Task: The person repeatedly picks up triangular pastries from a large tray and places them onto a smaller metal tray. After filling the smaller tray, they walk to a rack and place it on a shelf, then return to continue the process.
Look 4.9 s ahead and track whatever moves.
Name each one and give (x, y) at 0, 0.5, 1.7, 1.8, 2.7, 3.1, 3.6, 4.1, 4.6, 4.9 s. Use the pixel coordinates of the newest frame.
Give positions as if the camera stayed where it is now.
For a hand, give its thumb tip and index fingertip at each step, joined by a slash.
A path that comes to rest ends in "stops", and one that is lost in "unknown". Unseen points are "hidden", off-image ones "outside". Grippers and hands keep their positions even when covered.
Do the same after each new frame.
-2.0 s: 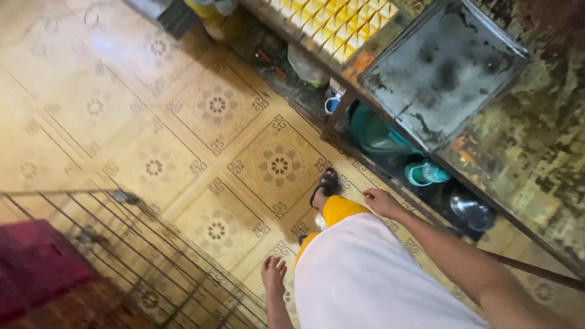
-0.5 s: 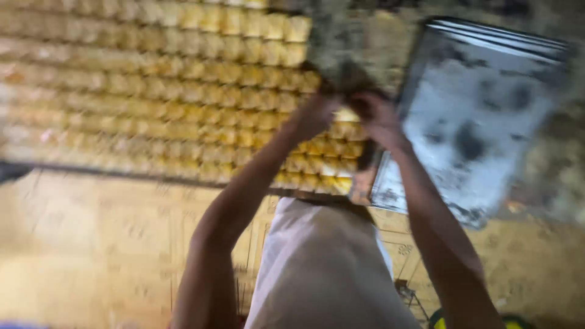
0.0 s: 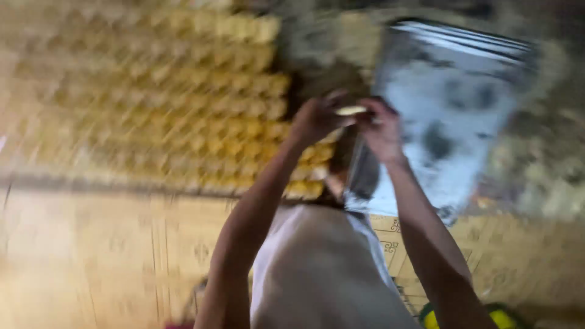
triangular yellow pastry: hidden (380, 91) (419, 64) stops
triangular yellow pastry: hidden hidden (447, 90) (463, 72) (454, 73) stops
triangular yellow pastry: hidden hidden (437, 86) (436, 80) (477, 71) (477, 71) hidden hidden hidden hidden
triangular yellow pastry: hidden hidden hidden hidden hidden hidden hidden (377, 113) (385, 84) (385, 84)
triangular yellow pastry: hidden hidden hidden hidden hidden hidden hidden (331, 121) (379, 116) (409, 89)
left hand: (352, 122)/(348, 100) (385, 92)/(381, 78) (438, 90)/(439, 71) (438, 89)/(434, 74) (479, 108)/(464, 85) (283, 129)/(288, 123) (309, 149)/(303, 121) (334, 123)/(330, 105) (385, 118)/(384, 102) (391, 117)/(386, 101)
right hand: (360, 115)/(359, 100) (415, 60)/(424, 43) (459, 85)/(465, 80) (471, 73)/(476, 68) (501, 86)/(498, 82) (420, 125)/(418, 115) (309, 138)/(312, 129) (383, 117)/(386, 110) (401, 119)/(403, 106) (420, 91)/(431, 77)

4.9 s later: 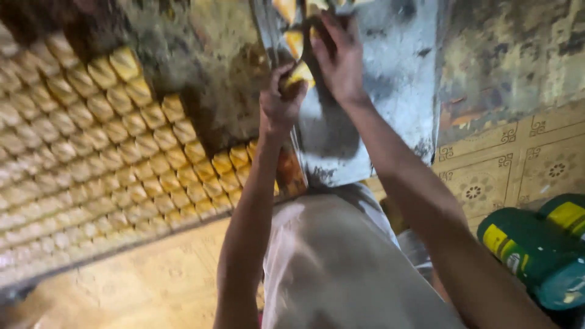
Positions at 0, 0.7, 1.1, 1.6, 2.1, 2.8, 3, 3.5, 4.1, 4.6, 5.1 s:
triangular yellow pastry: (300, 75) (336, 29) (336, 29) (336, 29) (336, 29) hidden hidden hidden hidden hidden hidden
triangular yellow pastry: hidden (359, 53) (361, 26) (361, 26) (361, 26) hidden hidden hidden hidden hidden hidden
triangular yellow pastry: hidden (332, 70) (363, 64) (402, 3) hidden hidden hidden hidden hidden hidden hidden
triangular yellow pastry: hidden hidden hidden hidden hidden (251, 147) (284, 124) (298, 75) stops
triangular yellow pastry: hidden hidden hidden hidden hidden hidden (267, 135) (305, 110) (322, 76) stops
triangular yellow pastry: hidden hidden hidden hidden hidden hidden hidden hidden (316, 107) (363, 71) (363, 66)
triangular yellow pastry: hidden hidden hidden hidden hidden hidden hidden hidden hidden (328, 98) (390, 51)
left hand: (305, 80)/(292, 65) (338, 74)/(327, 52) (358, 71)/(350, 47) (400, 49)/(381, 20) (235, 142)/(235, 133) (249, 160)/(242, 148) (269, 149)/(257, 127) (301, 119)/(297, 100) (323, 114)/(312, 97) (341, 105)/(331, 90) (366, 103)/(356, 81)
right hand: (313, 40)/(317, 18) (367, 60)/(362, 50) (373, 57)/(371, 51) (409, 42)/(410, 36) (362, 99)/(360, 107) (255, 158)/(254, 144) (280, 135)/(276, 123) (313, 118)/(304, 105) (344, 85)/(346, 78) (370, 76)/(372, 70) (408, 53)/(405, 62)

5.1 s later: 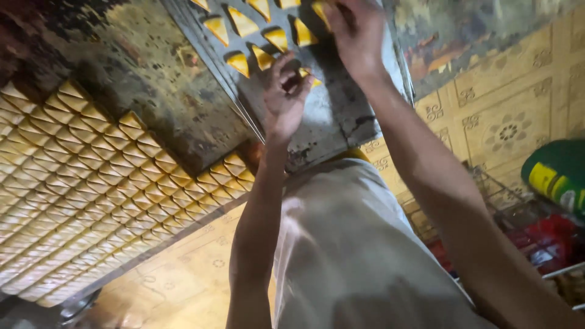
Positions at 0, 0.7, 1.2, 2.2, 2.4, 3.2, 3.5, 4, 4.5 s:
triangular yellow pastry: hidden hidden hidden (256, 125) (275, 111) (276, 92) stops
triangular yellow pastry: hidden hidden hidden hidden (269, 120) (298, 106) (292, 80) stops
triangular yellow pastry: hidden hidden hidden hidden hidden (286, 127) (286, 117) (319, 69) (319, 72)
triangular yellow pastry: hidden hidden hidden hidden hidden hidden hidden (302, 104) (343, 47)
left hand: (312, 78)/(293, 57) (257, 125)/(255, 116) (206, 192)/(194, 185) (252, 142)/(247, 125) (260, 135)/(249, 120) (287, 130)/(273, 111) (288, 122)/(281, 106) (306, 111)/(298, 91) (329, 101)/(313, 79)
right hand: (329, 12)/(331, 22) (346, 45)/(352, 32) (203, 189)/(199, 181) (252, 132)/(245, 113) (263, 124)/(261, 117) (284, 117)/(282, 106) (295, 97)/(291, 80) (319, 79)/(320, 57) (340, 50)/(342, 32)

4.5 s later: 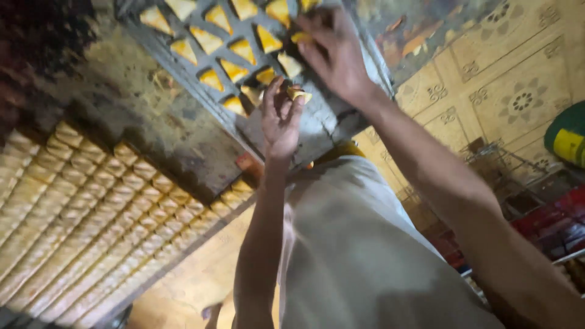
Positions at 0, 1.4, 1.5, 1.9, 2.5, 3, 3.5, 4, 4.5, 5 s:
triangular yellow pastry: (299, 94) hidden hidden hidden hidden hidden hidden hidden hidden (328, 34)
triangular yellow pastry: hidden (225, 195) (228, 196) (229, 195) (247, 130) (251, 125) (251, 125) (251, 125) (251, 125) (236, 137)
triangular yellow pastry: hidden hidden hidden hidden (243, 169) (264, 122) (268, 121) (268, 121) (268, 121) (253, 133)
triangular yellow pastry: hidden hidden hidden hidden hidden (252, 148) (276, 112) (285, 110) stops
triangular yellow pastry: hidden hidden hidden hidden hidden hidden (274, 147) (303, 99) (307, 100) (307, 100)
triangular yellow pastry: hidden hidden hidden hidden hidden hidden hidden (282, 129) (315, 82) (322, 86)
triangular yellow pastry: hidden hidden hidden hidden hidden hidden hidden hidden (307, 124) (341, 63)
left hand: (300, 95)/(281, 74) (221, 213)/(210, 210) (222, 210)/(213, 207) (228, 202)/(216, 197) (240, 177)/(234, 163) (258, 157)/(248, 148) (276, 151)/(266, 140) (286, 139)/(273, 124) (309, 130)/(292, 112) (276, 127)/(263, 110)
right hand: (298, 43)/(297, 23) (214, 202)/(210, 196) (222, 198)/(218, 193) (229, 200)/(220, 191) (245, 142)/(239, 136) (263, 129)/(255, 123) (276, 118)/(273, 108) (297, 103)/(296, 92) (315, 88)/(317, 70) (346, 70)/(350, 44)

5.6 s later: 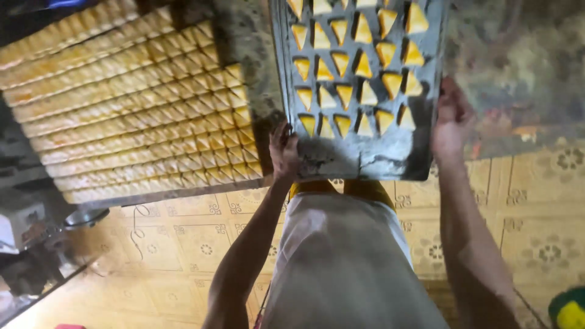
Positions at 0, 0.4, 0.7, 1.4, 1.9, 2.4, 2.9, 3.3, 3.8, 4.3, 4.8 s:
metal baking tray: (358, 78) (340, 99) stops
triangular yellow pastry: (295, 5) (269, 21) stops
triangular yellow pastry: (321, 5) (292, 17) (292, 17) hidden hidden hidden hidden hidden hidden hidden hidden
triangular yellow pastry: (299, 35) (275, 50) (275, 50) hidden hidden hidden hidden hidden hidden hidden hidden
triangular yellow pastry: (320, 37) (286, 51) hidden hidden hidden hidden hidden hidden hidden hidden hidden
triangular yellow pastry: (339, 30) (299, 42) hidden hidden hidden hidden hidden hidden hidden hidden hidden
triangular yellow pastry: (363, 31) (317, 43) hidden hidden hidden hidden hidden hidden hidden hidden hidden
triangular yellow pastry: (387, 20) (334, 32) hidden hidden hidden hidden hidden hidden hidden hidden hidden
triangular yellow pastry: (302, 67) (274, 79) hidden hidden hidden hidden hidden hidden hidden hidden hidden
triangular yellow pastry: (324, 71) (290, 81) hidden hidden hidden hidden hidden hidden hidden hidden hidden
triangular yellow pastry: (340, 62) (304, 73) hidden hidden hidden hidden hidden hidden hidden hidden hidden
triangular yellow pastry: (363, 67) (321, 75) hidden hidden hidden hidden hidden hidden hidden hidden hidden
triangular yellow pastry: (385, 53) (338, 61) hidden hidden hidden hidden hidden hidden hidden hidden hidden
triangular yellow pastry: (304, 97) (280, 107) hidden hidden hidden hidden hidden hidden hidden hidden hidden
triangular yellow pastry: (326, 99) (295, 108) hidden hidden hidden hidden hidden hidden hidden hidden hidden
triangular yellow pastry: (345, 94) (310, 102) hidden hidden hidden hidden hidden hidden hidden hidden hidden
triangular yellow pastry: (367, 95) (327, 102) hidden hidden hidden hidden hidden hidden hidden hidden hidden
triangular yellow pastry: (392, 84) (346, 92) hidden hidden hidden hidden hidden hidden hidden hidden hidden
triangular yellow pastry: (412, 86) (360, 88) hidden hidden hidden hidden hidden hidden hidden hidden hidden
triangular yellow pastry: (307, 124) (291, 132) stops
triangular yellow pastry: (326, 129) (308, 137) stops
triangular yellow pastry: (343, 124) (323, 132) stops
triangular yellow pastry: (365, 127) (344, 132) stops
triangular yellow pastry: (384, 120) (361, 125) stops
triangular yellow pastry: (407, 120) (385, 123) stops
triangular yellow pastry: hidden hidden hidden (125, 7) (234, 160) (287, 162) (293, 157) (293, 157) (293, 157) (293, 157) hidden
triangular yellow pastry: hidden hidden hidden hidden hidden (285, 183) (304, 165) (312, 161) stops
triangular yellow pastry: hidden hidden hidden hidden hidden hidden (300, 182) (326, 154) stops
triangular yellow pastry: hidden hidden hidden hidden hidden hidden hidden (308, 178) (341, 157) (347, 161) (347, 161)
triangular yellow pastry: hidden hidden hidden hidden hidden hidden hidden hidden (323, 179) (357, 155) (366, 171)
triangular yellow pastry: hidden hidden hidden hidden hidden hidden hidden hidden hidden (336, 180) (390, 173)
left hand: (297, 137)/(286, 123) (224, 115)/(222, 102) (106, 40)/(99, 22) (117, 15)/outside (230, 164)/(234, 153) (284, 188)/(284, 176) (295, 191)/(295, 177) (306, 189)/(303, 176) (322, 189)/(320, 174) (337, 191)/(332, 171) (302, 188)/(301, 173)
right hand: (446, 96)/(446, 84) (377, 94)/(379, 80) (187, 74)/(183, 68) (123, 4)/outside (221, 156)/(222, 145) (283, 180)/(284, 167) (300, 170)/(301, 160) (318, 161)/(319, 154) (336, 166)/(341, 153) (357, 163)/(364, 153) (394, 178)/(409, 167)

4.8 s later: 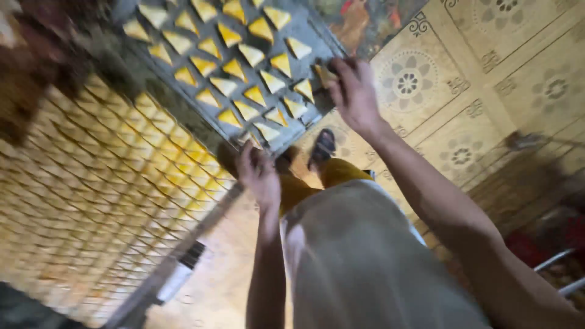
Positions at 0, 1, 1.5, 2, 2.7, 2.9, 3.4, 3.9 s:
metal baking tray: (233, 59) outside outside (547, 275) outside outside outside outside
triangular yellow pastry: (135, 30) outside outside outside hidden hidden hidden hidden
triangular yellow pastry: (229, 118) hidden hidden (540, 247) hidden hidden hidden hidden
triangular yellow pastry: (246, 111) hidden hidden (539, 264) hidden hidden hidden hidden
triangular yellow pastry: (254, 95) hidden hidden (539, 276) hidden hidden hidden hidden
triangular yellow pastry: (272, 82) hidden hidden (537, 291) hidden hidden hidden hidden
triangular yellow pastry: (281, 64) hidden hidden (527, 293) hidden hidden hidden hidden
triangular yellow pastry: (298, 48) hidden hidden (525, 305) hidden hidden hidden hidden
triangular yellow pastry: (267, 132) hidden hidden (516, 266) hidden hidden hidden hidden
triangular yellow pastry: (275, 116) hidden hidden (517, 279) hidden hidden hidden hidden
triangular yellow pastry: (294, 107) hidden hidden (515, 293) hidden hidden hidden hidden
triangular yellow pastry: (304, 90) hidden hidden (524, 309) hidden hidden hidden hidden
triangular yellow pastry: (325, 75) outside outside (520, 324) hidden hidden hidden hidden
right hand: (332, 77)/(336, 56) outside outside (492, 319)/(487, 314) outside outside (563, 180)/(557, 179) outside

